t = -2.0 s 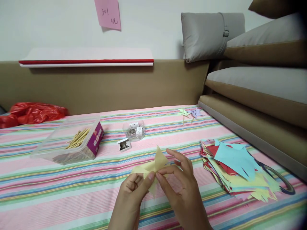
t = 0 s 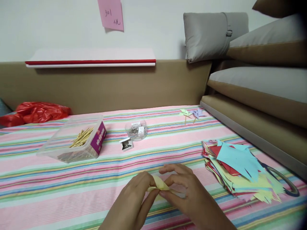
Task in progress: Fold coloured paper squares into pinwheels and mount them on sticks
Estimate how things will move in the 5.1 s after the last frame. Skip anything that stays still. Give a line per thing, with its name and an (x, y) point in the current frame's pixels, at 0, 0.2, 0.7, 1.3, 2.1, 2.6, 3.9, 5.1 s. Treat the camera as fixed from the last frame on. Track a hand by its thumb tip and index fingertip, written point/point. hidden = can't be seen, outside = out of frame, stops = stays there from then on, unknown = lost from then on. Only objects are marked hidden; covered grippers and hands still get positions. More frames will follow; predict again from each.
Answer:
yellow paper pinwheel: (159, 184) (159, 188) (159, 168) (147, 168) (151, 166) (153, 166) (155, 171) (143, 169)
left hand: (158, 191)/(160, 198) (159, 187)/(161, 192) (162, 174)/(161, 175) (146, 164)/(147, 163) (152, 168)/(151, 175) (153, 169)/(153, 176) (155, 168)/(157, 172) (141, 167)/(137, 184)
right hand: (160, 191)/(160, 190) (162, 190)/(160, 190) (162, 172)/(158, 169) (169, 180)/(158, 175) (158, 174)/(156, 176) (162, 172)/(158, 173) (181, 163)/(176, 158) (184, 180)/(181, 184)

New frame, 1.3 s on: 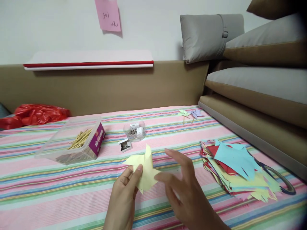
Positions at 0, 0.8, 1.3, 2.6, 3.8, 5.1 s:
yellow paper pinwheel: (145, 169) (148, 167) (150, 167) (152, 171) (140, 169) (145, 172)
left hand: (144, 165)/(145, 163) (149, 169)/(149, 176) (150, 170)/(150, 177) (152, 169)/(155, 173) (139, 168)/(135, 185) (145, 170)/(145, 178)
right hand: (167, 180)/(156, 175) (156, 175)/(154, 177) (159, 172)/(156, 174) (178, 163)/(173, 159) (182, 180)/(179, 184) (184, 176)/(185, 182)

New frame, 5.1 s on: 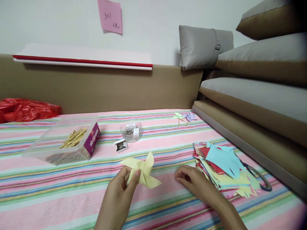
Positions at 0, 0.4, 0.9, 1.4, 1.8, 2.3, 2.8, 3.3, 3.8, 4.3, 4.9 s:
yellow paper pinwheel: (142, 171) (150, 173) (157, 172) (157, 173) (158, 172) (158, 172) (159, 173) stops
left hand: (142, 169)/(142, 178) (149, 172)/(146, 182) (157, 174)/(156, 174) (160, 176)/(160, 176) (161, 176)/(161, 176) (161, 176)/(160, 177) (161, 177)/(160, 179) (161, 177)/(161, 176) (159, 177)/(159, 178) (160, 177)/(159, 178) (162, 177)/(162, 178)
right hand: (178, 177)/(179, 182) (170, 176)/(168, 181) (163, 179)/(159, 183) (164, 178)/(160, 184) (164, 179)/(160, 186) (164, 179)/(160, 185) (165, 178)/(161, 184) (165, 179)/(161, 185) (166, 181)/(162, 187) stops

